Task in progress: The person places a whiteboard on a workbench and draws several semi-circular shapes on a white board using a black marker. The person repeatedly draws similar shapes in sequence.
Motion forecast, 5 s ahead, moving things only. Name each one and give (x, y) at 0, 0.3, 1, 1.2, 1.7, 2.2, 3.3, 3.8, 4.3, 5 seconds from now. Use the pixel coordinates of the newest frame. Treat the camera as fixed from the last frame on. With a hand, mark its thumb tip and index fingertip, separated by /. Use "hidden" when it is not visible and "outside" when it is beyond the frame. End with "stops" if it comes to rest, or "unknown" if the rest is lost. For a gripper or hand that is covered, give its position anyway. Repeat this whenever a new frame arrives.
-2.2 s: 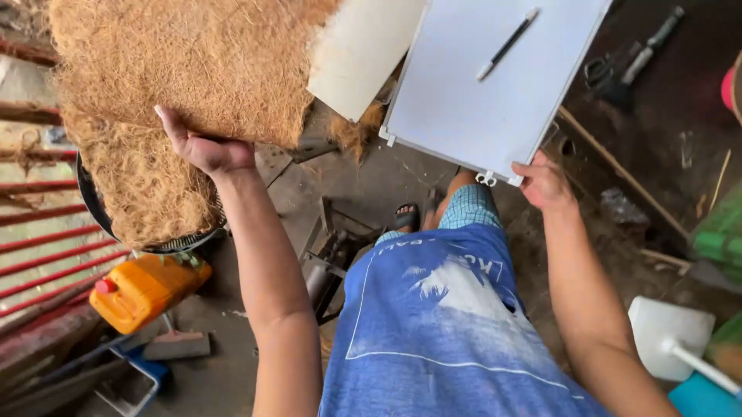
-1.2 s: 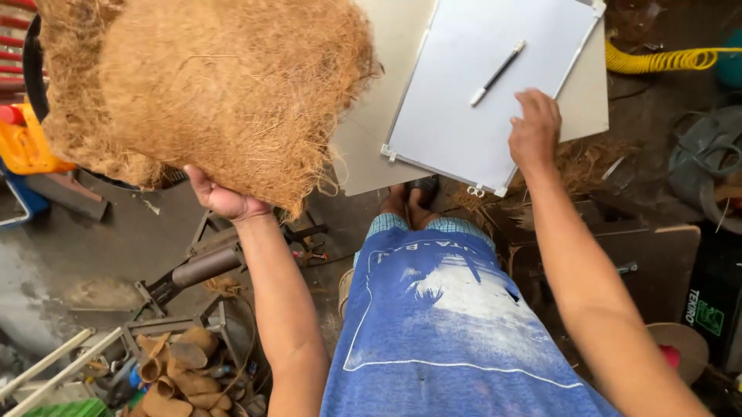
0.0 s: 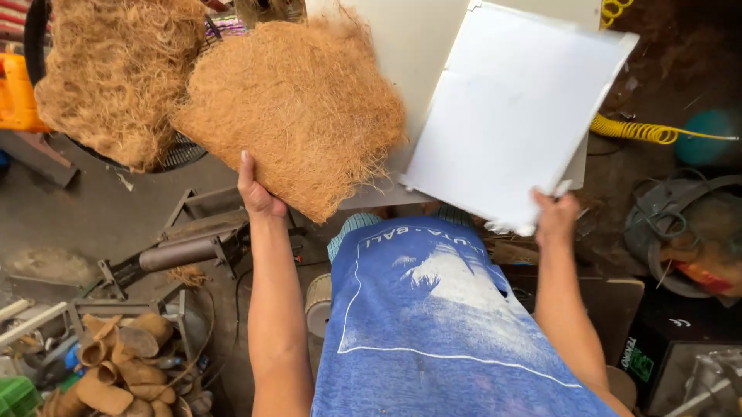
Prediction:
flat coconut fiber mat: (292, 114) (285, 113) (305, 157) (322, 134) (524, 111) outside (602, 378) (626, 369) (626, 369) hidden
small framed whiteboard: (516, 116) (607, 74) (478, 80) (478, 80) (478, 80) (478, 80) (525, 90) (521, 101) (505, 100) (424, 54)
black marker with white ends: hidden hidden (582, 128) (596, 140) (585, 111) outside hidden (558, 239) (586, 177) (558, 27)
left hand: (241, 143)/(250, 128) (235, 176)/(239, 143) (257, 219)/(258, 189) (266, 195)/(265, 160) (414, 152)/(409, 133) (461, 134)/(437, 111) (499, 173)/(485, 130) (467, 84)/(454, 43) (421, 147)/(396, 117) (465, 165)/(472, 127)
right hand: (532, 185)/(542, 186) (607, 125)/(612, 88) (561, 139)/(562, 135) (571, 127)/(569, 128) (566, 97)/(573, 103) (741, 192)/outside outside (542, 224)/(540, 219) (568, 175)/(571, 170) outside/(539, 11)

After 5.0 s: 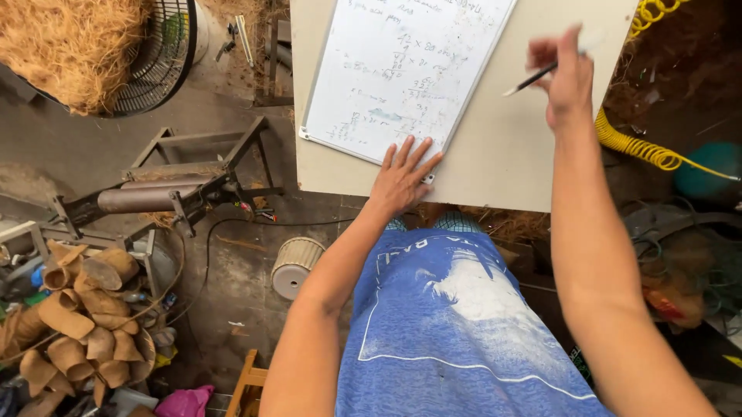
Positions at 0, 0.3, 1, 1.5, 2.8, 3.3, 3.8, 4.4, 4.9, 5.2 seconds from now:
small framed whiteboard: (400, 64) (368, 58) (349, 48) (344, 3) stops
black marker with white ends: (545, 72) (567, 117) (569, 109) (576, 114) (597, 118) (605, 123) (588, 134) (613, 122) (613, 120) (606, 129)
left hand: (429, 188)/(441, 153) (440, 148)/(438, 114) (434, 119)/(431, 83) (553, 42)/outside (571, 78)/(577, 34) (590, 29)/outside outside (613, 53)/(638, 3) (589, 1)/outside (610, 41)/outside
right hand: (570, 29)/(530, 46) (577, 102)/(552, 110) (561, 110)/(554, 110) (571, 113)/(566, 108) (604, 122)/(589, 128) (615, 122)/(598, 131) (603, 131)/(582, 142) (618, 127)/(600, 137) (616, 126)/(599, 137) (609, 133)/(591, 143)

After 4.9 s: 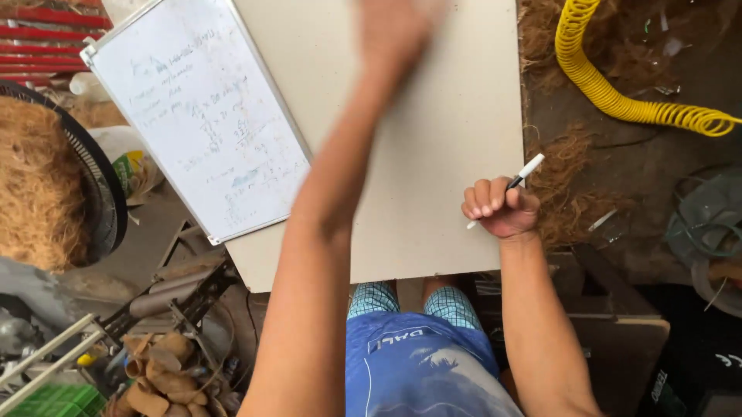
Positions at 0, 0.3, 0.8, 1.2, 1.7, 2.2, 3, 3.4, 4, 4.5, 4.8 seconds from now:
black marker with white ends: (508, 189) (510, 195) (508, 189) (571, 205) (661, 247) (607, 225) (477, 266) (465, 235) (468, 202) (538, 206) (494, 184)
left hand: (454, 45)/(442, 15) (496, 80)/(509, 20) (411, 14)/outside (461, 222)/(474, 182) (480, 307)/(502, 279) (488, 315)/(510, 291) (469, 230)/(488, 217) (428, 238)/(425, 225) (395, 245)/(396, 245) (342, 163)/(350, 152) (337, 128)/(341, 115)
right hand: (513, 197)/(498, 212) (514, 201)/(498, 216) (511, 197)/(498, 212) (569, 212)/(555, 219) (683, 237)/(644, 227) (608, 217)/(593, 208) (477, 240)/(475, 247) (471, 246)/(461, 228) (451, 204)/(450, 205) (501, 189)/(510, 181) (465, 176)/(470, 170)

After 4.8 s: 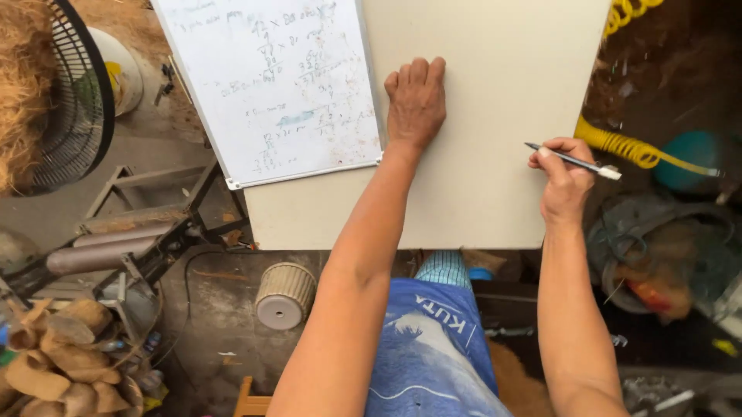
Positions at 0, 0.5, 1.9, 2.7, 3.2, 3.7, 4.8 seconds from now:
black marker with white ends: (573, 160) (537, 70) (463, 29) (465, 30) (468, 35) (476, 47) (509, 58)
left hand: (425, 81)/(436, 69) (422, 74)/(423, 58) (412, 63)/(415, 52) (412, 64)/(415, 52) (412, 66)/(416, 50) stops
right hand: (545, 150)/(549, 146) (505, 76)/(512, 71) (440, 31)/(445, 27) (440, 31)/(440, 24) (443, 37)/(445, 30) (453, 48)/(458, 45) (486, 56)/(491, 54)

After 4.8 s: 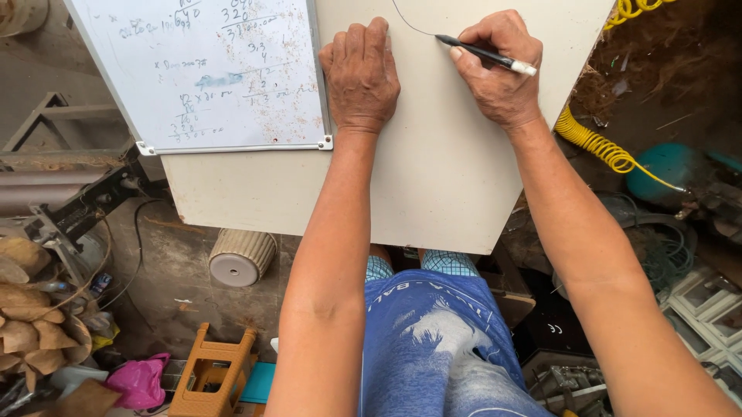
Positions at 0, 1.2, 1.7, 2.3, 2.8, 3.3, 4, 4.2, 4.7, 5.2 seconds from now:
black marker with white ends: (486, 54) outside outside (457, 6) (458, 22) (483, 35) (519, 33) (534, 28) (560, 3) outside
right hand: (458, 47)/(465, 45) outside/(452, 5) unknown

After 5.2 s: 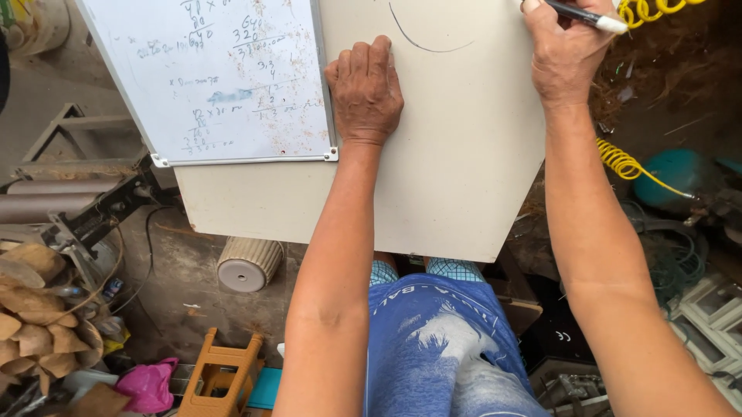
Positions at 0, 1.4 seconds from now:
black marker with white ends: (576, 13) (551, 34)
right hand: outside/(544, 9) (522, 18)/(532, 19)

